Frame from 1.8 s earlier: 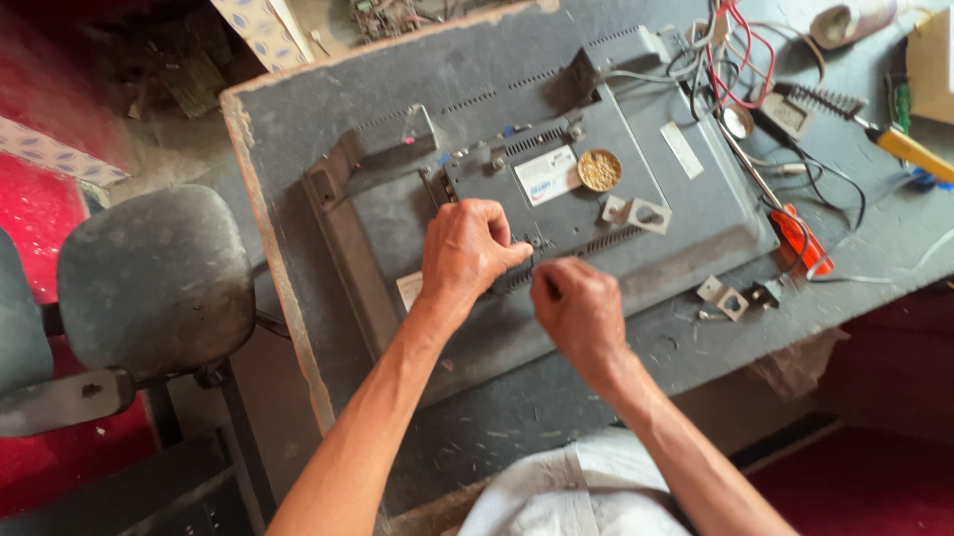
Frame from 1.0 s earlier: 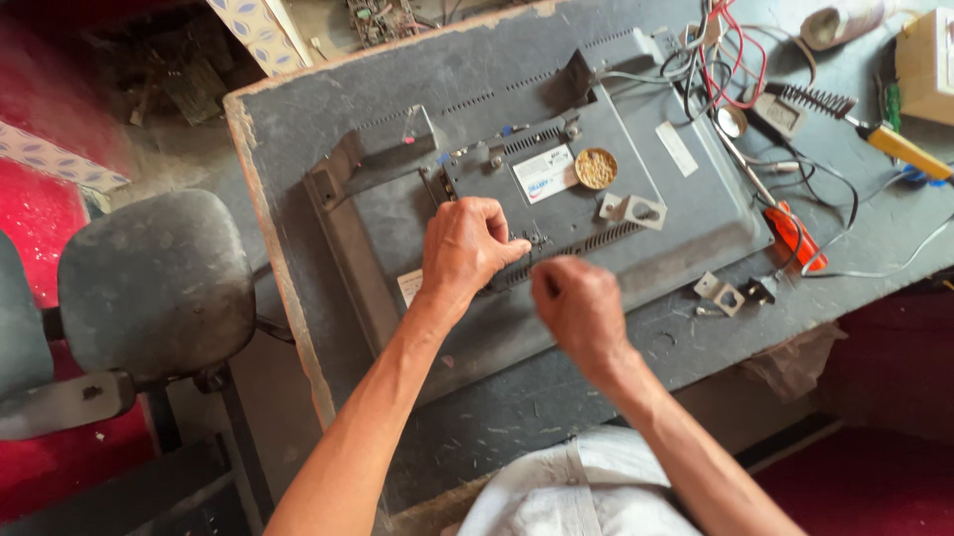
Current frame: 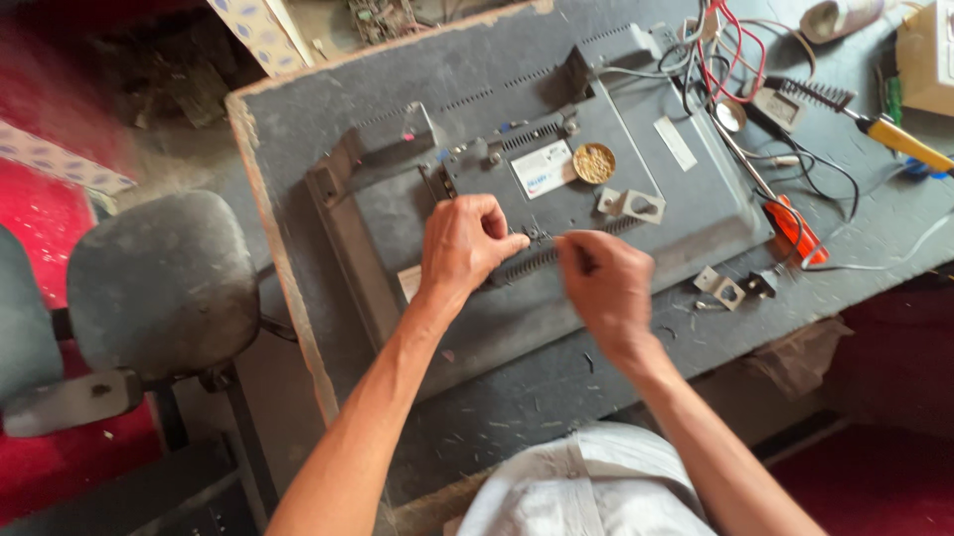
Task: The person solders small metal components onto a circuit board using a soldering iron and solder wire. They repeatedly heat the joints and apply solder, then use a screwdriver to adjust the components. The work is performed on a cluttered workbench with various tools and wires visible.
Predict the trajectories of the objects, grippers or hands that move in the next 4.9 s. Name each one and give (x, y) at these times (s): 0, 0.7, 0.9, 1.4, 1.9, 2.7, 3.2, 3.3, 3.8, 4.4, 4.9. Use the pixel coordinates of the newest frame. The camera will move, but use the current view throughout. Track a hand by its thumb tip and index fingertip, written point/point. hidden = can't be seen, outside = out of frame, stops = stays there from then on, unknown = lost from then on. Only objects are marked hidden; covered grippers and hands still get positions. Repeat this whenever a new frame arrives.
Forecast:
short thin black wire: (550, 238) (545, 253) (544, 258) (541, 268) (537, 261) (538, 268) (543, 273) (541, 271) (547, 269) (550, 251) (539, 253)
left hand: (522, 241)/(495, 237) (525, 270)/(523, 225) (517, 277)/(529, 233) (545, 276)/(530, 257) (523, 261)/(520, 266) (533, 256)/(529, 256) (533, 260)/(528, 266) (509, 251)/(509, 255) (544, 268)/(541, 263) (510, 244)/(505, 247) (541, 264)/(536, 261)
right hand: (559, 248)/(561, 244) (579, 275)/(583, 273) (580, 274)/(583, 270) (553, 271)/(549, 264) (552, 254)/(553, 252) (550, 267)/(548, 265) (561, 279)/(555, 273) (564, 281)/(556, 275) (556, 281)/(546, 283) (563, 249)/(554, 244) (547, 237)/(537, 239)

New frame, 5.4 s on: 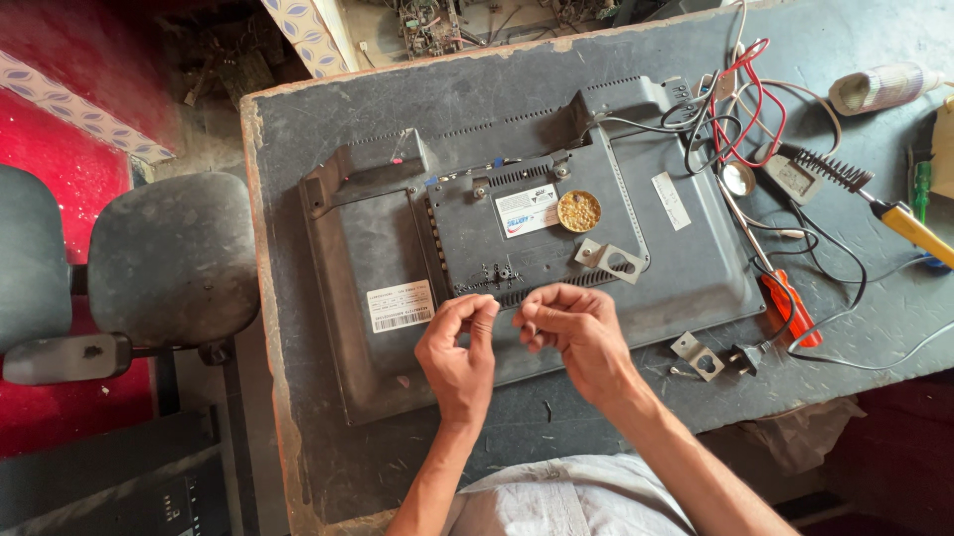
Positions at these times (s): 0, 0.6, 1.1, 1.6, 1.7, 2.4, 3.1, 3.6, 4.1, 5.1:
yellow-handled soldering iron: (890, 214) (890, 214) (890, 214) (890, 214) (890, 214) (890, 214) (896, 207) (892, 202) (949, 202) (545, 188)
short thin black wire: (511, 308) (515, 310) (521, 301) (521, 285) (523, 282) (498, 281) (503, 279) (505, 281) (503, 277) hidden
left hand: (493, 304)/(489, 301) (507, 311)/(494, 302) (517, 308)/(511, 306) (518, 300)/(512, 298) (517, 298)/(511, 300) (502, 289)/(497, 295) (506, 290)/(498, 292) (507, 291)/(501, 290) (505, 287)/(500, 285) (491, 317)/(483, 315)
right hand: (533, 304)/(528, 306) (526, 304)/(523, 310) (527, 289)/(526, 281) (524, 269)/(524, 261) (531, 263)/(531, 254) (794, 234)/(788, 235) outside/(920, 217) outside/(932, 211) outside/(949, 276) (517, 281)/(525, 252)

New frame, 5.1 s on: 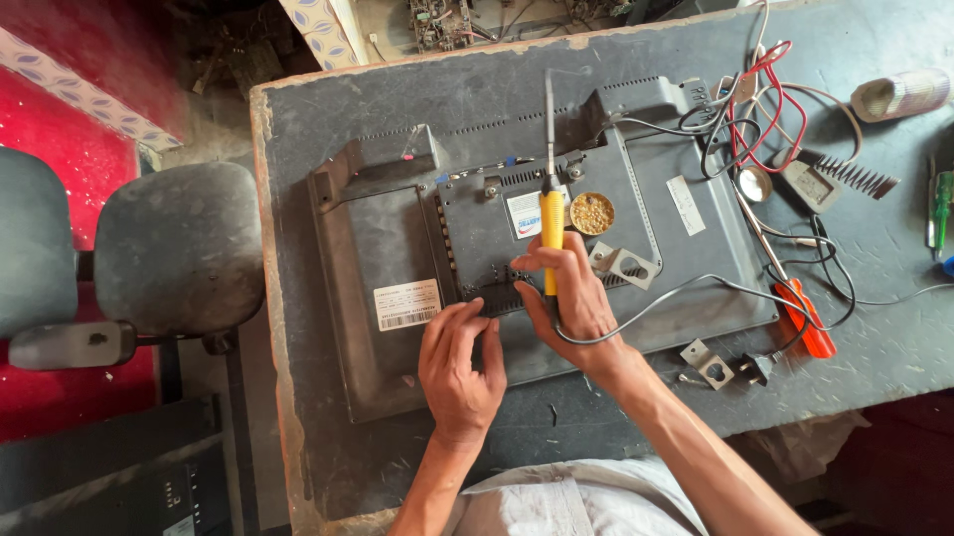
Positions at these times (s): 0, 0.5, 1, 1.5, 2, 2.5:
yellow-handled soldering iron: (552, 194) (619, 164) (573, 211) (561, 204) (567, 188) (582, 211)
left hand: (493, 321)/(484, 319) (493, 323)/(485, 326) (518, 326)/(511, 326) (525, 331)/(517, 325) (530, 327)/(523, 330) (515, 290)/(508, 295)
right hand: (519, 286)/(528, 257) (557, 252)/(574, 253) (530, 298)/(561, 289) (528, 298)/(566, 279) (529, 285)/(566, 263) (596, 279)/(603, 241)

